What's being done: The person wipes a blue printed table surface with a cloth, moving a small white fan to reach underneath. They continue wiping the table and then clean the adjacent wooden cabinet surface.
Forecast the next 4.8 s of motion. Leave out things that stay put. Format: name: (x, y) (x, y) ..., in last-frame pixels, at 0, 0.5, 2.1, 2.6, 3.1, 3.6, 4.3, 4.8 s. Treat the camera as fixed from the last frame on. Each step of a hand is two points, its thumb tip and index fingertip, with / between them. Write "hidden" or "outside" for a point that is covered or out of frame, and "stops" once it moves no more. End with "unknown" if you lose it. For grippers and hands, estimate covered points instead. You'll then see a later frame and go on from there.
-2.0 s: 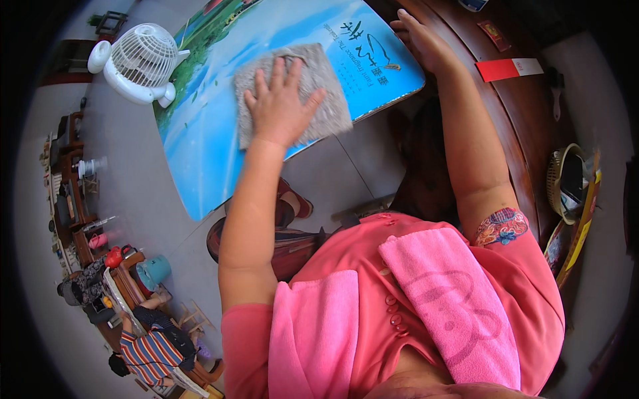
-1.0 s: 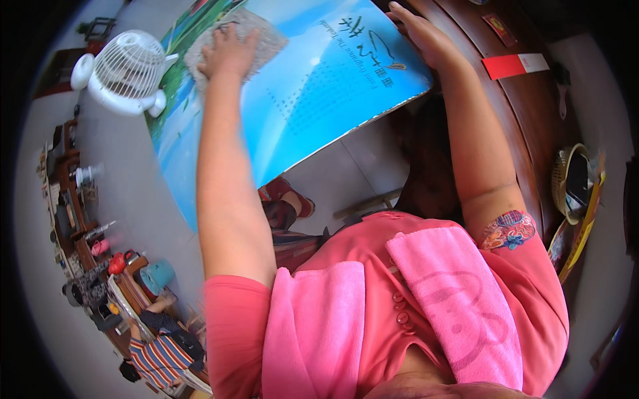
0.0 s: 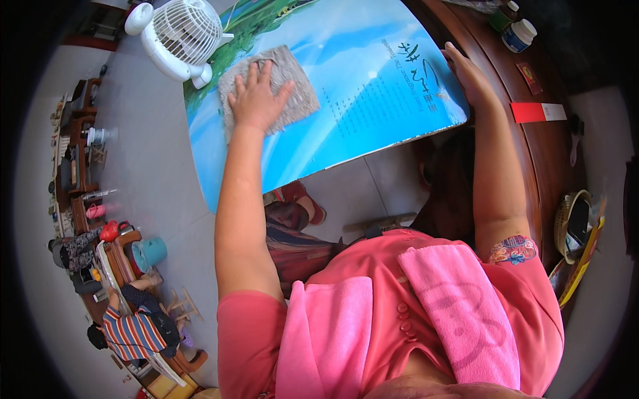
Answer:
grey cleaning cloth: (267, 93) (252, 61) (306, 62) (342, 106) (227, 156) (289, 78) (305, 44) (343, 106)
left hand: (294, 83)/(268, 62) (275, 51)/(254, 35) (338, 56)/(314, 33) (378, 111)/(363, 72) (242, 146)/(217, 133) (315, 71)/(291, 49) (327, 38)/(304, 20) (375, 107)/(350, 72)
right hand: (448, 42)/(434, 53) (448, 41)/(435, 54) (440, 40)/(427, 52) (445, 38)/(435, 43) (438, 40)/(435, 41) (434, 43)/(434, 41) (440, 41)/(433, 43) (442, 37)/(423, 48)

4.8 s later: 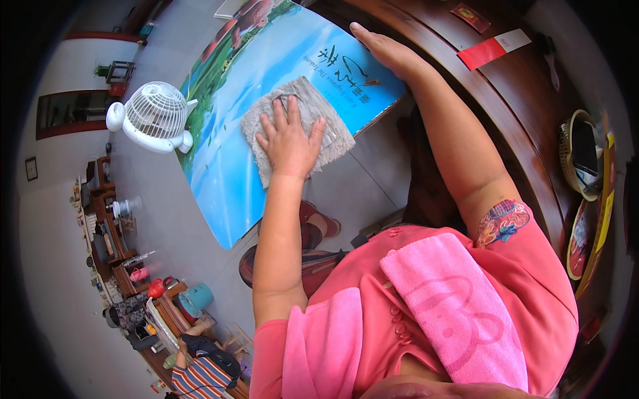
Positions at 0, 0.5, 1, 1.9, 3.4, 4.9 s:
grey cleaning cloth: (296, 130) (303, 50) (310, 81) (238, 111) hidden (227, 143)
left hand: (323, 119)/(291, 97) (326, 36)/(299, 23) (333, 73)/(309, 50) (254, 99)/(231, 90) unknown
right hand: (351, 27)/(349, 43) (352, 27)/(349, 40) (352, 23)/(351, 41) (356, 26)/(351, 40) (369, 23)/(369, 39) (359, 25)/(364, 41)

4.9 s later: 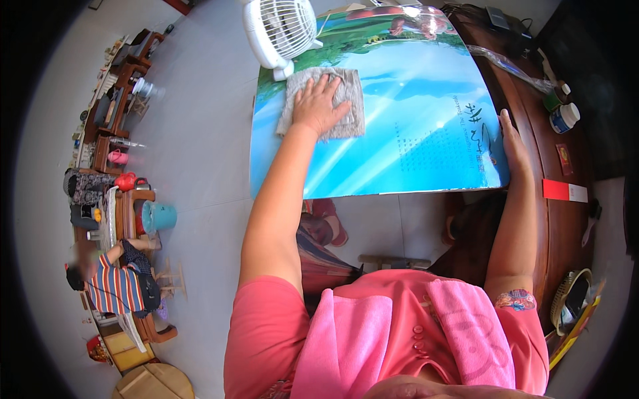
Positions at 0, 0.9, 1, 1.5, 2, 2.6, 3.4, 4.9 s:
grey cleaning cloth: (323, 103) (337, 136) (336, 153) (345, 95) (360, 41) (363, 46) (391, 66) (442, 83)
left hand: (348, 104)/(336, 79) (365, 141)/(352, 109) (365, 157)/(352, 123) (371, 95)/(355, 70) (382, 37)/(366, 21) (384, 44)/(368, 28) (409, 70)/(404, 49) (458, 93)/(458, 68)
right hand: (504, 109)/(490, 117) (502, 110)/(491, 114) (501, 110)/(490, 113) (500, 113)/(489, 118) (497, 121)/(492, 125) (495, 120)/(490, 124) (494, 122)/(492, 124) (504, 117)/(486, 124)

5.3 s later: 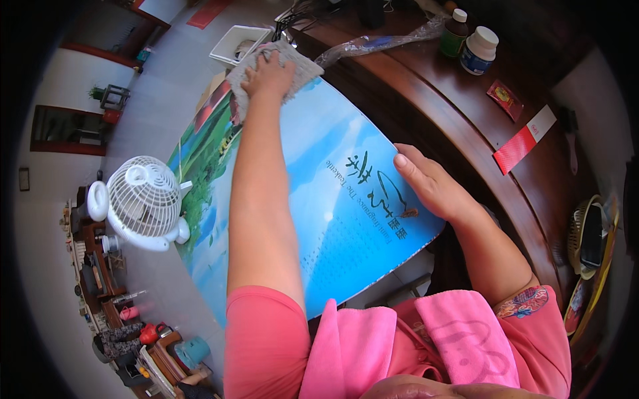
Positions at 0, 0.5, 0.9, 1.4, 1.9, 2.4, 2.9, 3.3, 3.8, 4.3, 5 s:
grey cleaning cloth: (273, 76) (273, 78) (343, 147) (291, 203) (249, 152) (260, 281) (232, 279) (235, 277) stops
small white desk fan: (141, 202) (141, 202) (141, 202) (141, 202) (141, 202) (141, 202) (141, 202) (141, 202) (140, 200) (145, 194) (155, 170)
left hand: (288, 64)/(273, 51) (290, 66)/(276, 53) (369, 148)/(353, 113) (315, 200)/(297, 168) (266, 142)/(247, 124) (280, 276)/(259, 253) (242, 273)/(220, 257) (246, 270)/(223, 255) stops
right hand: (400, 156)/(396, 150) (399, 148)/(392, 152) (409, 123)/(384, 139) (407, 122)/(390, 137) (404, 121)/(389, 135) (415, 116)/(405, 112) (227, 245)/(214, 223) (165, 244)/(171, 211) (158, 227)/(167, 202) (163, 219)/(170, 187) (173, 185)/(179, 153)

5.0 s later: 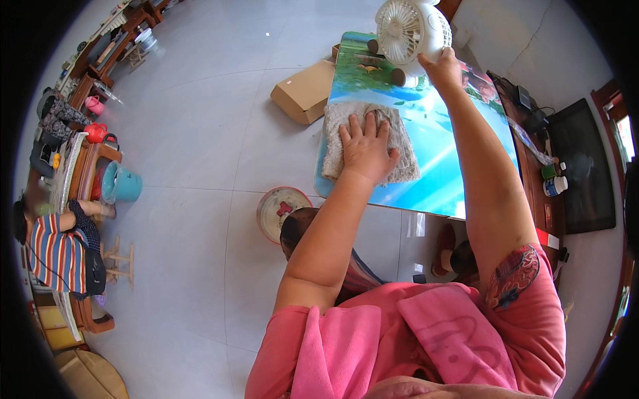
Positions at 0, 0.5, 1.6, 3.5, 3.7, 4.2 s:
grey cleaning cloth: (368, 143) (368, 145) (366, 125) (372, 46) (361, 52) (364, 152)
small white desk fan: (412, 35) (458, 51) (473, 59) stops
left hand: (394, 149)/(384, 121) (393, 150)/(383, 122) (315, 113)/(311, 118) (336, 139)/(318, 127) (333, 139)/(314, 129) (315, 110)/(321, 125)
right hand: (419, 56)/(440, 54) (455, 68)/(476, 73) (356, 124)/(364, 98) (363, 46)/(371, 34) (356, 54)/(361, 40) (370, 173)/(346, 143)

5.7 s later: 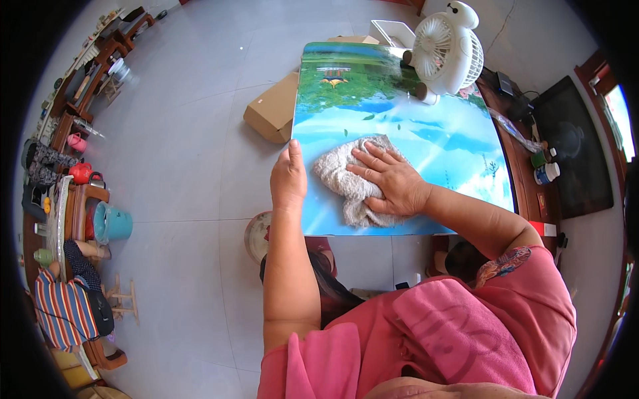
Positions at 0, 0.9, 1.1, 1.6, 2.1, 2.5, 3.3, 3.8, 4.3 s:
grey cleaning cloth: (361, 180) (363, 56) (318, 76) (349, 191) (339, 85) (332, 162) (329, 156) (335, 167) (341, 194)
left hand: (292, 138)/(299, 152) (301, 150)/(298, 161) (290, 147)/(293, 160) (262, 141)/(278, 145) (281, 140)/(275, 145) (269, 136)/(277, 137) (265, 136)/(274, 139) (269, 135)/(278, 136) (265, 138)/(277, 139)
right hand: (371, 200)/(351, 165) (352, 55)/(361, 41) (313, 86)/(313, 72) (354, 213)/(330, 182) (331, 91)/(338, 70) (340, 177)/(320, 147) (333, 165)/(323, 137) (336, 174)/(325, 145) (341, 209)/(324, 179)

